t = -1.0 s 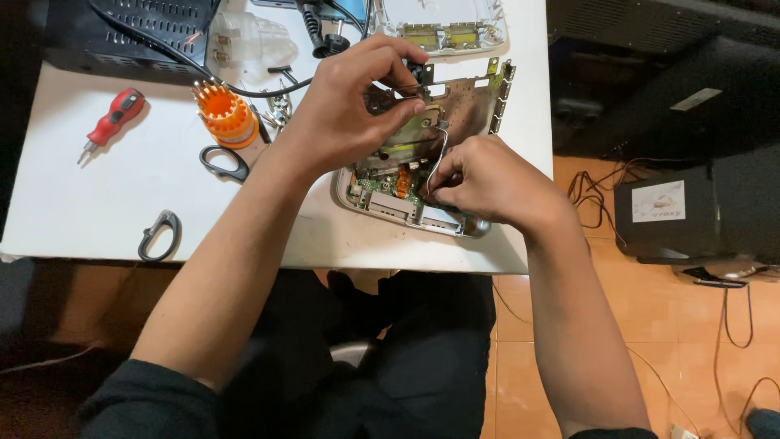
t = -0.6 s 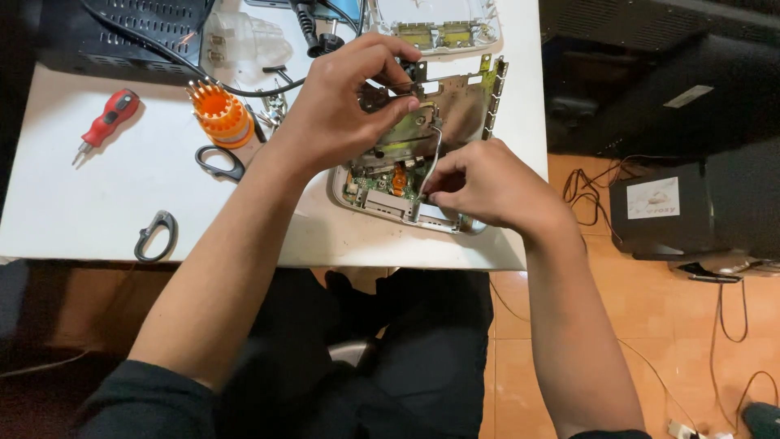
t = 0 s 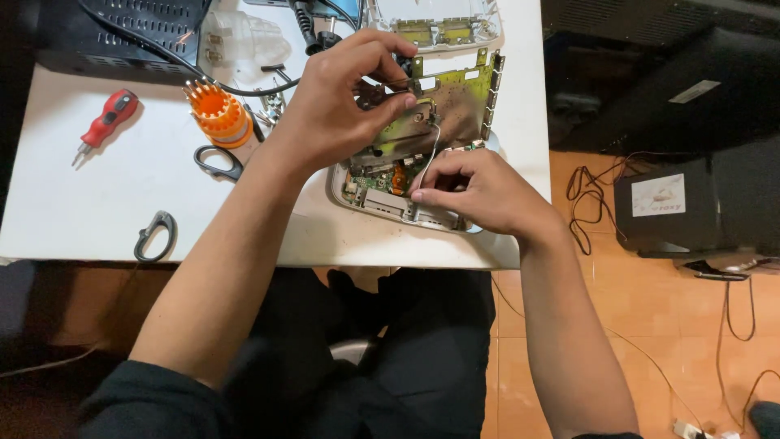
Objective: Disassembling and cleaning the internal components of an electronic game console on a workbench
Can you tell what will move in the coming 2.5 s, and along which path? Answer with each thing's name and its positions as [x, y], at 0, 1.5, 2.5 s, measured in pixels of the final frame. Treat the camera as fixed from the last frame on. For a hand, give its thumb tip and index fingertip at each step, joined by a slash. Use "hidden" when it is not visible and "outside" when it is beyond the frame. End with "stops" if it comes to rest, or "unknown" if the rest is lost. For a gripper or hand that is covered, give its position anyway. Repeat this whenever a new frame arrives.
right hand: [411, 197]/[426, 208] [437, 196]/[428, 195] [437, 197]/[430, 200]

